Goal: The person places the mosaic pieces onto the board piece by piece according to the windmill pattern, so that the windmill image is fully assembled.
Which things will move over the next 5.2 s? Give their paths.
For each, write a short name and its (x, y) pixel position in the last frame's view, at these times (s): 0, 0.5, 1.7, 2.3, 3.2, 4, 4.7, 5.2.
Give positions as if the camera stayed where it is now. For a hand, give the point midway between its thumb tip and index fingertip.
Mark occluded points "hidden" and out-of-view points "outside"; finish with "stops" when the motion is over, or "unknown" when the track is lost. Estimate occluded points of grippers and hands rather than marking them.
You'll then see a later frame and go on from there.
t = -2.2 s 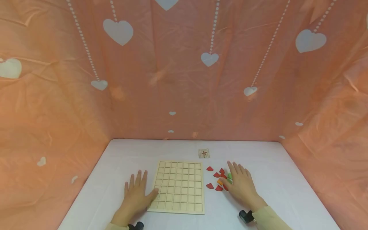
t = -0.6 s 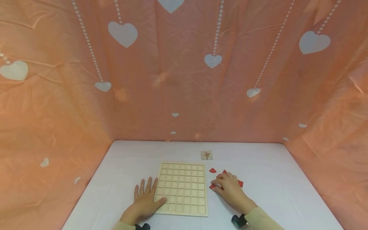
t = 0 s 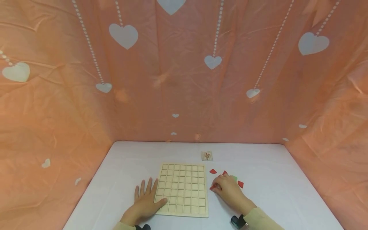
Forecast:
red quarter-circle mosaic piece: (212, 188) (210, 181) (183, 172) stops
right hand: (210, 189) (207, 180) (180, 170) (180, 172) (182, 171) (210, 169) stops

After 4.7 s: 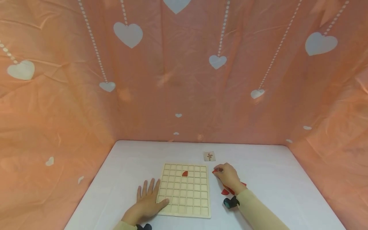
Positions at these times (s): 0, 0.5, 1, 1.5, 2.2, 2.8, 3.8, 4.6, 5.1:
red quarter-circle mosaic piece: (215, 171) (216, 171) (212, 172) (194, 176) (185, 177) stops
right hand: (212, 172) (212, 173) (211, 172) (192, 176) (183, 179) (183, 179) (193, 174) (226, 177) (228, 177)

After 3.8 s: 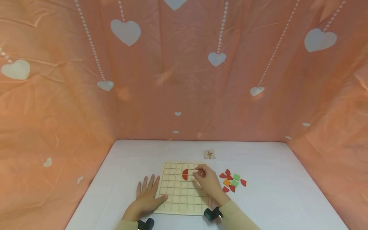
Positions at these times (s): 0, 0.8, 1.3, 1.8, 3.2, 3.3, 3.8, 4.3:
red quarter-circle mosaic piece: (225, 190) (225, 190) (225, 190) (225, 190) (225, 190) (225, 189) (216, 177) (202, 172)
right hand: (193, 172) (226, 174) (228, 174) (227, 178) (221, 190) (221, 190) (211, 178) (197, 174)

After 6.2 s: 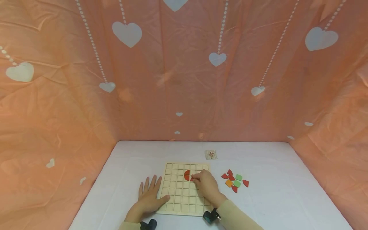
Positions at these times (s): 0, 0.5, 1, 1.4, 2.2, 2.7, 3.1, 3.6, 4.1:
red quarter-circle mosaic piece: (230, 172) (230, 172) (230, 172) (230, 172) (229, 172) (230, 172) (229, 171) (233, 167) (214, 169)
right hand: (190, 179) (200, 175) (224, 169) (226, 172) (226, 172) (226, 172) (226, 172) (229, 169) (210, 172)

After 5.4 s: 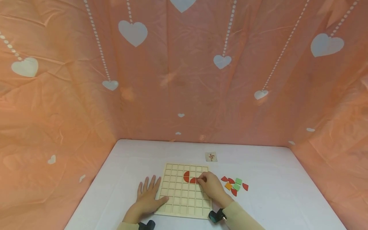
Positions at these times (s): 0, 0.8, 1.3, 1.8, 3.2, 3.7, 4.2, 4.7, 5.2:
red quarter-circle mosaic piece: (224, 179) (224, 179) (224, 179) (224, 179) (224, 179) (224, 179) (224, 179) (222, 179) (199, 176)
right hand: (196, 181) (196, 182) (196, 182) (206, 179) (227, 181) (222, 178) (221, 179) (220, 178) (197, 175)

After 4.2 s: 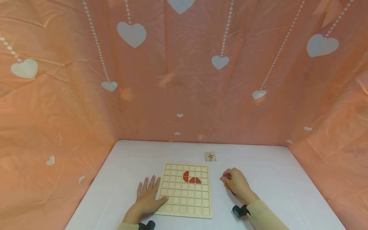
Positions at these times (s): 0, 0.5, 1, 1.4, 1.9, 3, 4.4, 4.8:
red quarter-circle mosaic piece: (223, 178) (221, 178) (198, 175) (182, 180) (178, 184) stops
right hand: (220, 178) (219, 178) (196, 175) (181, 180) (176, 183) (176, 184) (230, 183) (242, 184)

